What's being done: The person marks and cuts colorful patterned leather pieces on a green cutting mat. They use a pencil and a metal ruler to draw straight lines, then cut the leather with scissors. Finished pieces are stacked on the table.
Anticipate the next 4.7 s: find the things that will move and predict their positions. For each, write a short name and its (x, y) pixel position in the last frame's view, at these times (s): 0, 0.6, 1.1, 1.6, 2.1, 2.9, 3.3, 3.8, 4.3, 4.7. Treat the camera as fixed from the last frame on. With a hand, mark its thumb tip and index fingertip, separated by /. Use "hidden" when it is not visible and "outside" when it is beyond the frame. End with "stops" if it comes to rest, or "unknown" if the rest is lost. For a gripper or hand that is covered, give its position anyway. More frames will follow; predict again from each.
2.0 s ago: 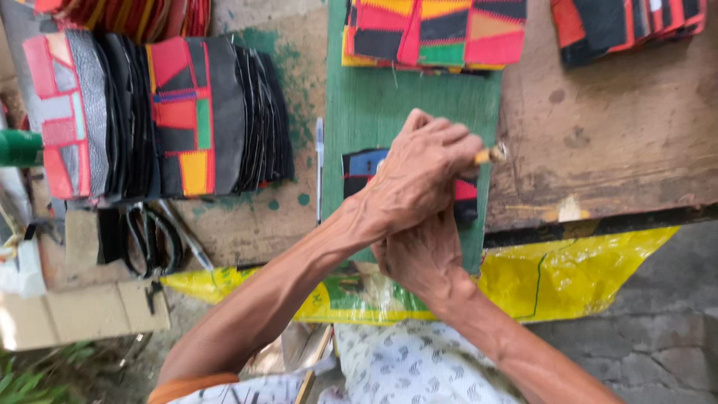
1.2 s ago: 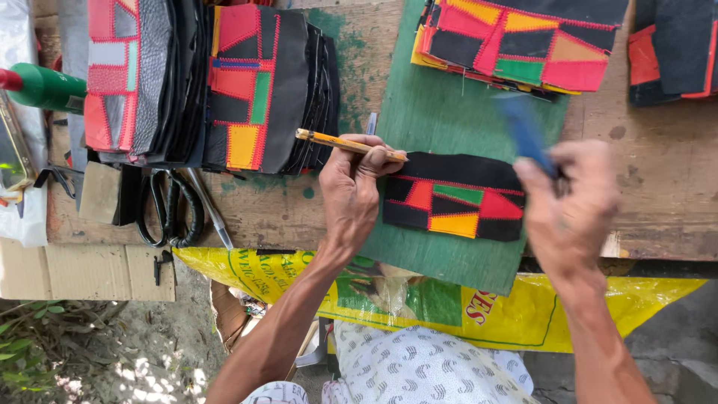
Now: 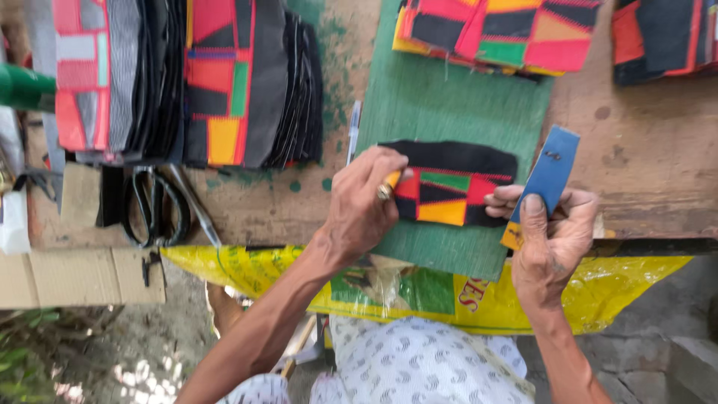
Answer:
yellow pencil: (390, 183) (486, 143) (520, 160) (352, 120) (284, 183) (162, 61) (129, 272) (137, 221) (238, 334) (370, 179)
blue ruler strip with yellow end: (541, 187) (546, 191) (545, 186) (596, 172) (614, 185) stops
patchwork leather piece with yellow middle patch: (447, 184) (447, 184) (447, 184) (447, 184) (441, 190) (492, 27) outside (503, 0) (537, 94) (504, 89)
black-handled scissors: (155, 186) (155, 186) (155, 186) (155, 186) (155, 186) (155, 186) (155, 186) (154, 207) (310, 264) (472, 196)
left hand: (401, 170)/(402, 157) (482, 159)/(482, 150) (487, 178)/(501, 161) (392, 138)/(392, 129) (322, 193)/(326, 186) (205, 101)/(163, 26) (175, 244)/(157, 237) (169, 237)/(144, 236) (276, 320)/(276, 295) (360, 186)/(363, 145)
right hand: (533, 197)/(544, 199) (538, 198)/(548, 194) (536, 197)/(547, 194) (588, 185)/(623, 180) (480, 209)/(519, 162) (549, 25)/outside (508, 83)/outside (505, 85)/outside (647, 136)/(651, 102) (500, 261)/(501, 244)

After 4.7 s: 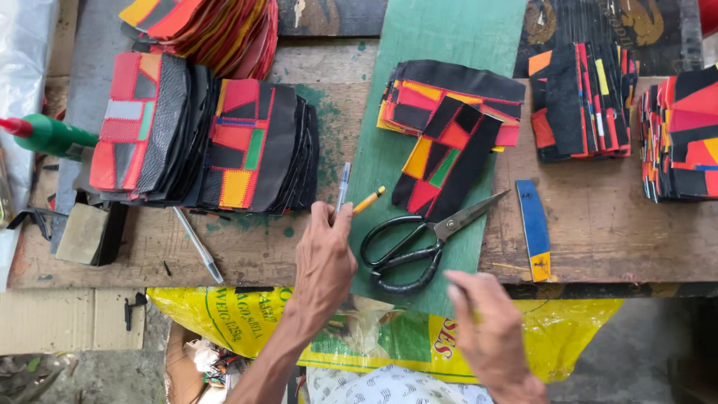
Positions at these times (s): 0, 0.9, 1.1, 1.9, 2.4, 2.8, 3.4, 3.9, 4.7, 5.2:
yellow pencil: (359, 208) (324, 184) stops
patchwork leather piece with yellow middle patch: (447, 157) (447, 157) (454, 156) (379, 257) (382, 265) (379, 266) (379, 266) (444, 137) (452, 102) (452, 102)
patchwork leather piece with yellow end patch and blue stripe: (249, 146) (249, 146) (249, 146) (249, 146) (249, 146) (249, 146) (249, 146) (249, 146) (249, 146) (264, 147)
black-handled scissors: (432, 236) (560, 282) (563, 289) (478, 321) (473, 315) (470, 312) (467, 313) (614, 278) (595, 231) (588, 224)
left hand: (343, 227)/(347, 193) (472, 287)/(480, 251) (449, 169)/(418, 112) (406, 251)/(404, 246) (407, 260)/(404, 256) (407, 263)/(404, 259) (409, 263)/(406, 259) (410, 136)/(414, 130) (318, 231)/(315, 218) (269, 101)/(282, 77)
right hand: (458, 288)/(457, 274) (509, 319)/(503, 293) (511, 333)/(511, 311) (462, 365)/(469, 331) (448, 352)/(460, 322) (452, 344)/(458, 335) (457, 347)/(461, 357) (577, 304)/(633, 308) (580, 253)/(592, 243) (487, 246)/(491, 235)

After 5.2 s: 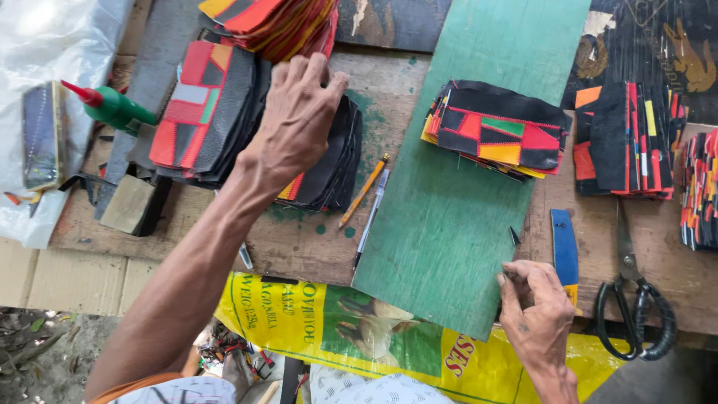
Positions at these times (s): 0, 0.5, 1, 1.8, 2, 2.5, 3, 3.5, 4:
yellow pencil: (363, 192) (363, 192) (377, 162) (355, 228) (360, 228) (451, 212) (426, 186) (425, 194) (425, 196)
blue ruler strip with yellow end: (564, 256) (564, 256) (564, 256) (564, 256) (547, 254) (481, 240) (451, 224) (449, 231) (448, 231)
patchwork leather piece with yellow end patch and blue stripe: (309, 151) (450, 237) (443, 251) (436, 252) stops
left hand: (318, 110)/(333, 90) (396, 198)/(403, 167) (361, 198)/(356, 179) (349, 237)/(344, 217) (360, 233)/(356, 221) (449, 230)/(455, 212) (418, 215)/(424, 206) (417, 223)/(416, 215) (416, 223)/(415, 215)
right hand: (504, 275)/(510, 265) (520, 272)/(526, 262) (463, 295)/(495, 253) (533, 265)/(544, 251) (538, 272)/(565, 249) (488, 260)/(494, 238) (454, 296)/(455, 275) (440, 298)/(449, 263) (440, 298)/(446, 262)

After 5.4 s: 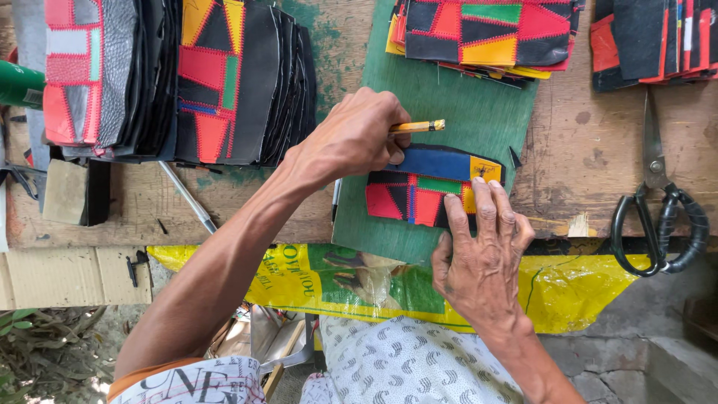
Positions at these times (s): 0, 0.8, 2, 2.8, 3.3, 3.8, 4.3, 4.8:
yellow pencil: (411, 127) (419, 133) (536, 141) (536, 138) (560, 152) (543, 133) (428, 123) (366, 126)
left hand: (392, 155)/(398, 142) (392, 155)/(394, 145) (512, 169)/(526, 149) (505, 168)/(530, 143) (517, 168)/(535, 153) (514, 148)/(526, 132) (437, 144)/(436, 133) (380, 143)/(376, 131)
right hand: (449, 237)/(452, 195) (452, 228)/(432, 170) (426, 219)/(425, 183) (425, 223)/(424, 188) (425, 221)/(422, 176) (423, 223)/(421, 181) (433, 221)/(419, 171) (435, 214)/(414, 159)

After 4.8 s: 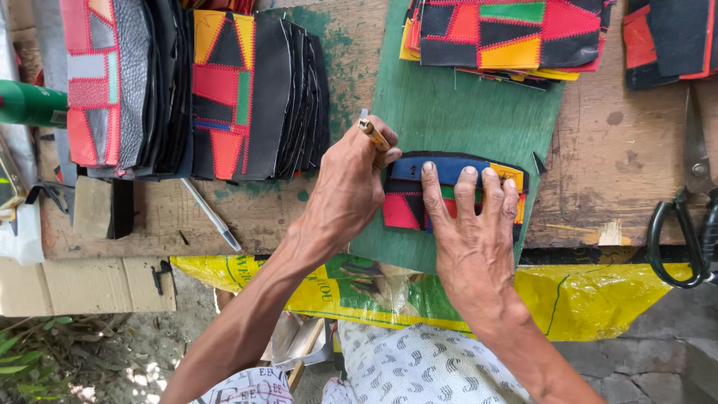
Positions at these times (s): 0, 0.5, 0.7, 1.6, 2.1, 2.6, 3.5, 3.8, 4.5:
yellow pencil: (377, 138) (558, 148) (574, 146) (386, 173) (387, 181) (375, 146) (487, 147) (519, 152) (379, 115)
left hand: (392, 153)/(388, 143) (500, 166)/(522, 147) (524, 168)/(559, 145) (393, 174)/(396, 160) (394, 182)/(393, 168) (398, 159)/(395, 150) (484, 175)/(492, 161) (505, 179)/(514, 160) (427, 146)/(425, 131)
right hand: (452, 223)/(429, 168) (437, 225)/(432, 181) (438, 225)/(434, 181) (451, 220)/(424, 165) (450, 220)/(425, 165) (447, 220)/(434, 169) (431, 226)/(434, 181) (424, 229)/(425, 186) (478, 197)/(483, 158)

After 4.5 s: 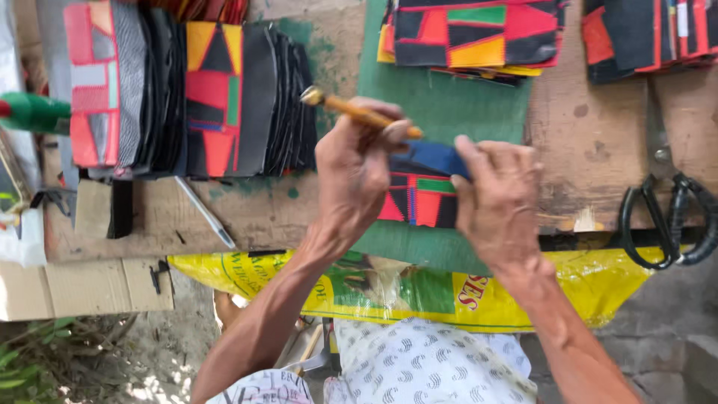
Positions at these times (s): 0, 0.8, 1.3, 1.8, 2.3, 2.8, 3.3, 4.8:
yellow pencil: (363, 114) (350, 158) (395, 154) (443, 158) (473, 190) (408, 148) (169, 149) (353, 163)
blue ruler strip with yellow end: (443, 159) (531, 166) (540, 174) (537, 169) (537, 167) (557, 166) hidden (565, 180)
patchwork leather piece with yellow end patch and blue stripe: (440, 191) (440, 191) (440, 191) (440, 191) (440, 191) (440, 191) (472, 202) (490, 26)
patchwork leather piece with two yellow triangles: (229, 100) (229, 100) (229, 100) (229, 100) (229, 100) (229, 100) (229, 100) (420, 206)
left hand: (409, 141)/(405, 128) (377, 162)/(374, 157) (428, 169)/(425, 157) (466, 167)/(465, 160) (472, 186)/(482, 167) (436, 162)/(441, 148) (202, 144)/(197, 128) (373, 183)/(363, 172)
right hand: (461, 191)/(462, 153) (533, 181)/(540, 173) (541, 188)/(544, 181) (539, 187)/(544, 179) (541, 183)/(546, 177) (552, 184)/(578, 168) (534, 176)/(562, 140) (560, 209)/(600, 172)

